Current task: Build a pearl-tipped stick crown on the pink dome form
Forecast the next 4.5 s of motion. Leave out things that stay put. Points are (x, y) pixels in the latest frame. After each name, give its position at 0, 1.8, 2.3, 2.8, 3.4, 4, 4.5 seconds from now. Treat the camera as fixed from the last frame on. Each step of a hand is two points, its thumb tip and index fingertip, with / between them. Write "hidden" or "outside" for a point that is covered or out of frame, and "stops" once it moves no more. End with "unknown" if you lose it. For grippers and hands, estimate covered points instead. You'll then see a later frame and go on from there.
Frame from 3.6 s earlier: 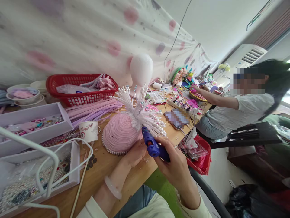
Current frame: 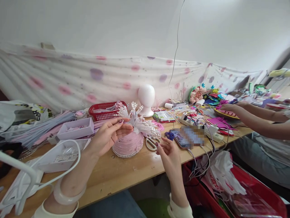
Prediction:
left hand: (124, 123)/(129, 120) (121, 163)/(128, 161) (122, 137)/(126, 133) (133, 131)/(132, 129) (141, 123)/(134, 103) (142, 121)/(134, 100) (143, 123)/(131, 102)

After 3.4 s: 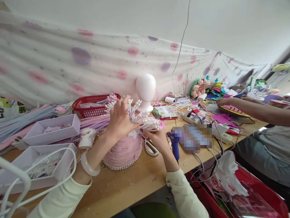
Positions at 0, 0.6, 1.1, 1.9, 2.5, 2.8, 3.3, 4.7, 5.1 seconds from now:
right hand: (142, 129)/(141, 125) (141, 130)/(140, 127) (141, 131)/(141, 133) (140, 129)/(142, 128) (140, 127)/(139, 125) (139, 128)/(138, 127) (140, 128)/(138, 126) (141, 130)/(137, 126) (143, 128)/(142, 124)

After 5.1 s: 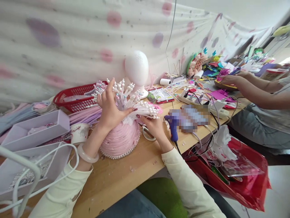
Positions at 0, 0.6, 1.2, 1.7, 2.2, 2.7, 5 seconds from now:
pink dome headpiece with pearl-tipped sticks: (121, 129) (123, 128) (125, 134) (129, 138) stops
right hand: (138, 116)/(137, 112) (137, 113)/(134, 113) (141, 113)/(138, 112) (140, 113)/(140, 116) (135, 112)/(134, 114) (137, 112)/(132, 110) (146, 104)/(157, 100)

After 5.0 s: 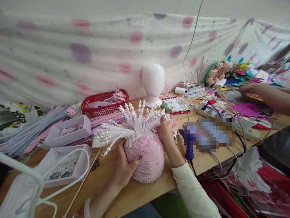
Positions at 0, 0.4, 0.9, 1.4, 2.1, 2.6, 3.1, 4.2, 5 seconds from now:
pink dome headpiece with pearl-tipped sticks: (143, 151) (144, 150) (145, 148) (143, 149) (134, 148) (126, 146) (118, 149) (121, 161) (131, 158)
left hand: (139, 155)/(127, 140) (139, 160)/(125, 141) (141, 160)/(126, 140) (140, 159)/(126, 141) (130, 169)/(119, 150) (145, 193)/(132, 166) (108, 186)/(108, 177) (106, 165)/(104, 176) (143, 147)/(144, 146)
right hand: (161, 118)/(172, 113) (160, 144)/(163, 133) (161, 153)/(159, 139) (159, 150)/(158, 136) (140, 167)/(149, 137) (148, 145)/(138, 132) (148, 147)/(151, 141) (133, 153)/(138, 132) unknown

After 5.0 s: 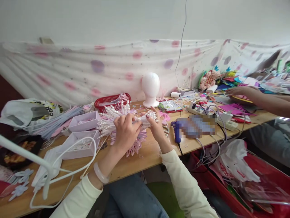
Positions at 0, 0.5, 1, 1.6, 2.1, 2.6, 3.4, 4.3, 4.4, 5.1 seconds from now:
pink dome headpiece with pearl-tipped sticks: (131, 132) (133, 134) (132, 135) (133, 135) (133, 134) (133, 134) (132, 132) (126, 134) stops
left hand: (139, 124)/(140, 125) (136, 120)/(136, 120) (136, 116)/(135, 117) (134, 114)/(135, 115) (142, 118)/(143, 120) (143, 115)/(144, 117) (144, 108)/(144, 108) (102, 116)/(106, 113) (101, 117)/(105, 114) (98, 125)/(102, 121)

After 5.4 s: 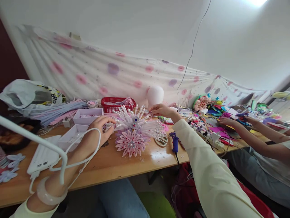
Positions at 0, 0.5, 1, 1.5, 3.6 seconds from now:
left hand: (112, 125)/(115, 124) (112, 129)/(111, 118) (120, 120)/(122, 118) (122, 116)/(123, 116) (126, 128)/(124, 125)
right hand: (150, 114)/(149, 111) (147, 119)/(147, 118) (141, 94)/(143, 95) (120, 115)/(118, 114) unknown

